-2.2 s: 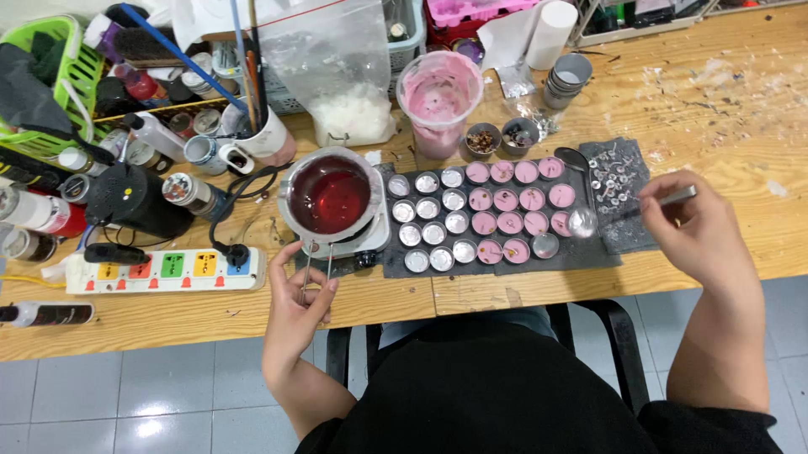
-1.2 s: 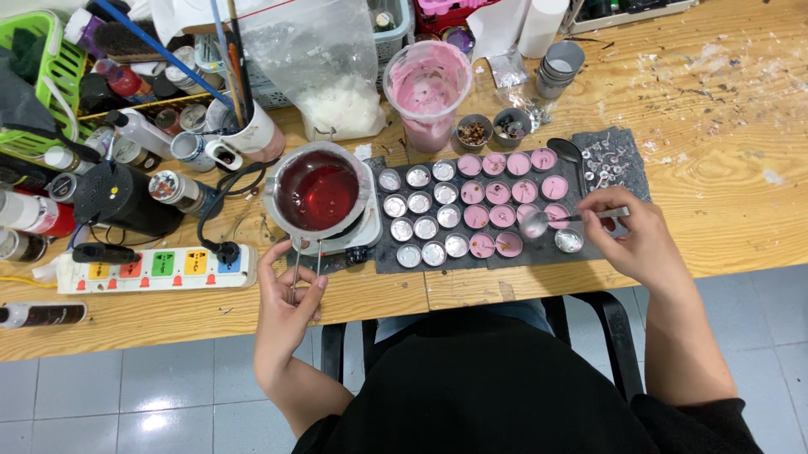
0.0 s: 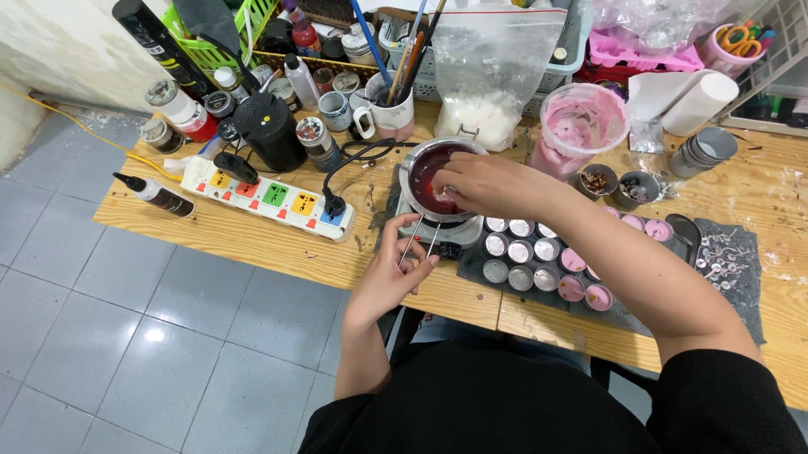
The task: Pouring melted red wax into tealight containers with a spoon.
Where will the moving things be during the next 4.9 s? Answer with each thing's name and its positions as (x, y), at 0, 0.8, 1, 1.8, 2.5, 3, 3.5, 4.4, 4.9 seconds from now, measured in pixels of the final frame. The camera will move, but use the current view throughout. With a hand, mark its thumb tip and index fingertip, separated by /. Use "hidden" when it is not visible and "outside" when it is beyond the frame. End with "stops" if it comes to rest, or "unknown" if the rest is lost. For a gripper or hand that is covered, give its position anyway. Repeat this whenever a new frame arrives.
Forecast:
metal tweezers: (536, 205) (499, 186) (511, 191) (535, 195) (535, 197) (498, 223) (514, 214) (717, 253) (696, 276)
metal melting pot with wire handle: (446, 180) (447, 178) (447, 178) (447, 179) (447, 177) (447, 176) (450, 177) (458, 174) (461, 169)
empty silver tealight tin: (501, 189) (469, 175) (476, 178) (478, 180) (478, 180) (468, 195) (476, 197) (640, 265) (645, 298)
left hand: (435, 261)/(415, 215) (434, 259)/(414, 213) (433, 259)/(413, 214) (431, 257)/(411, 215) (432, 256)/(411, 213) (431, 257)/(413, 213) (434, 256)/(411, 212) (467, 258)/(481, 237) (490, 253)/(503, 240)
right hand: (454, 199)/(444, 190) (509, 208)/(504, 200) (517, 210)/(515, 204) (532, 189)/(540, 187) (531, 193)/(538, 190) (516, 239)/(501, 233) (516, 228)/(524, 228) (702, 254)/(710, 240) (687, 278)/(693, 268)

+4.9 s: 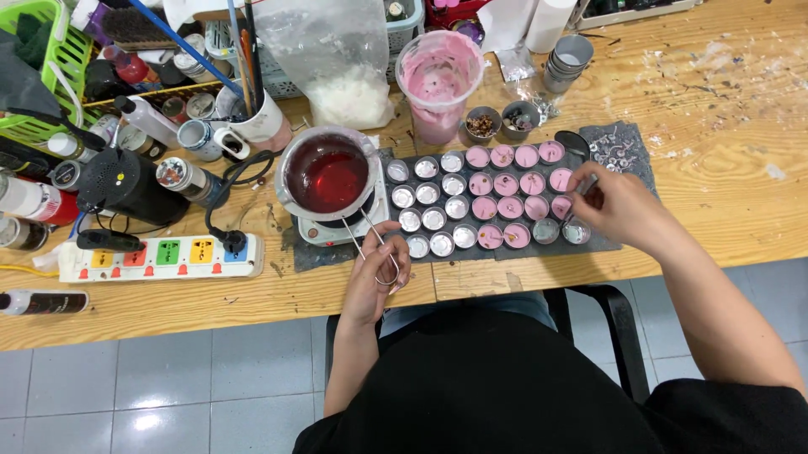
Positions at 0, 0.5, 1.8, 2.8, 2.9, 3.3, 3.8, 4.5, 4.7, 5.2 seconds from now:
metal tweezers: (579, 195) (569, 206) (626, 177) (435, 142) (383, 150) (455, 125) (584, 146) (548, 163) (554, 162) (557, 159)
tealight tin with pink wax: (550, 151) (550, 151) (550, 151) (378, 174) (345, 179) (324, 187) stops
left hand: (387, 244)/(398, 226) (394, 243)/(406, 233) (387, 241)/(402, 234) (380, 244)/(407, 253) (379, 246)/(406, 254) (377, 248)/(402, 258) (376, 244)/(399, 252) stops
right hand: (573, 200)/(576, 188) (558, 214)/(560, 202) (607, 174)/(598, 180) (419, 143)/(419, 131) (375, 150)/(372, 138) (445, 124)/(445, 109) (568, 141)/(582, 138) (542, 163)/(549, 155) (546, 162)/(557, 152) (547, 159)/(560, 151)

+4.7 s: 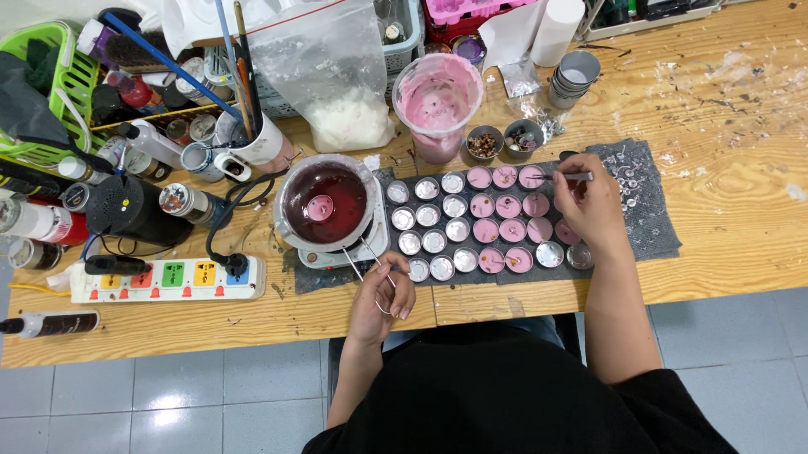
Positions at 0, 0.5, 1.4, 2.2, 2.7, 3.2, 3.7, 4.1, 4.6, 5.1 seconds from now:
metal tweezers: (562, 177) (565, 173) (574, 171) (625, 188) (555, 176) (359, 213) (340, 195) (342, 192) (341, 198) (334, 207)
tealight tin with pink wax: (319, 208) (319, 208) (319, 208) (319, 208) (319, 208) (321, 238) (317, 220) (322, 221) (329, 223) (316, 233)
left hand: (383, 262)/(405, 271) (384, 263)/(406, 272) (384, 263)/(407, 274) (383, 264)/(407, 272) (382, 277)/(399, 269) (380, 287)/(386, 267) (378, 288)/(386, 270) (377, 288)/(385, 270) (337, 304)/(337, 281) (305, 300)/(284, 270)
right hand: (554, 176)/(566, 166) (555, 173)/(568, 165) (567, 169)/(581, 162) (611, 185)/(626, 174) (552, 174)/(557, 171) (354, 218)/(355, 207) (342, 205)/(337, 191) (343, 202)/(340, 189) (341, 209)/(339, 197) (335, 218)/(329, 207)

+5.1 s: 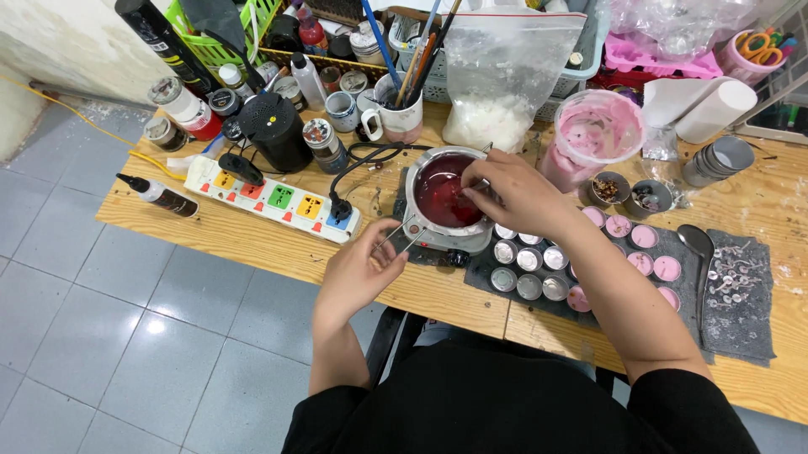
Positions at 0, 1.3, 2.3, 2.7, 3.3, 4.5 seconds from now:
metal tweezers: (473, 187) (492, 177) (470, 187) (492, 181) (503, 187) (516, 169)
tealight tin with pink wax: (454, 202) (448, 191) (448, 196) (459, 202) (474, 205) (474, 193)
right hand: (470, 196)/(469, 185) (489, 187)/(489, 176) (458, 191)/(452, 180) (479, 180)/(472, 173) (491, 186)/(487, 176) (507, 163)/(499, 160)

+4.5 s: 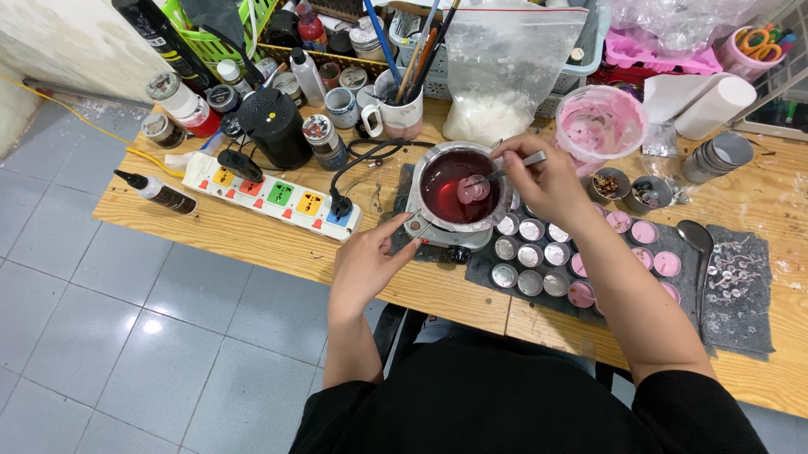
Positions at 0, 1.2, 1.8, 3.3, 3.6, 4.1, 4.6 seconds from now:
metal tweezers: (515, 165) (509, 211) (560, 219) (527, 219) (549, 186) (550, 213) (521, 240)
tealight tin with pink wax: (473, 189) (484, 204) (500, 198) (493, 204) (496, 186) (498, 194) (487, 214)
right hand: (507, 159)/(498, 157) (522, 236)/(505, 220) (565, 209)/(559, 207) (541, 228)/(533, 225) (556, 179)/(545, 171) (554, 213)/(545, 205) (535, 253)/(518, 245)

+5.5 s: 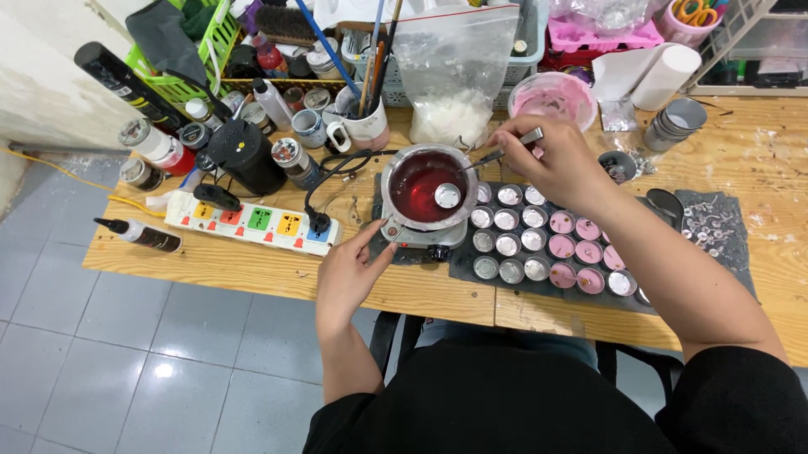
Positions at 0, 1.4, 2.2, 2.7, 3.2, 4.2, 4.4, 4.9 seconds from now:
metal tweezers: (502, 151) (502, 223) (499, 194) (526, 152) (690, 163) (702, 220) (710, 230) (740, 221)
tealight tin with pink wax: (447, 195) (467, 201) (461, 184) (481, 185) (625, 182) (649, 208) (649, 208) hidden
tealight tin with pink wax: (641, 236) (641, 236) (641, 236) (641, 236) (641, 236) (641, 236) (641, 236) (645, 212)
left hand: (395, 249)/(379, 222) (397, 252)/(381, 223) (397, 250)/(380, 221) (398, 251)/(382, 224) (403, 252)/(388, 224) (408, 264)/(392, 235) (413, 272)/(402, 241) (429, 279)/(433, 257)
right hand: (501, 139)/(494, 143) (511, 229)/(501, 226) (508, 201)/(495, 197) (521, 145)/(511, 147) (681, 160)/(667, 159) (696, 215)/(691, 211) (705, 223)/(698, 218) (733, 209)/(724, 205)

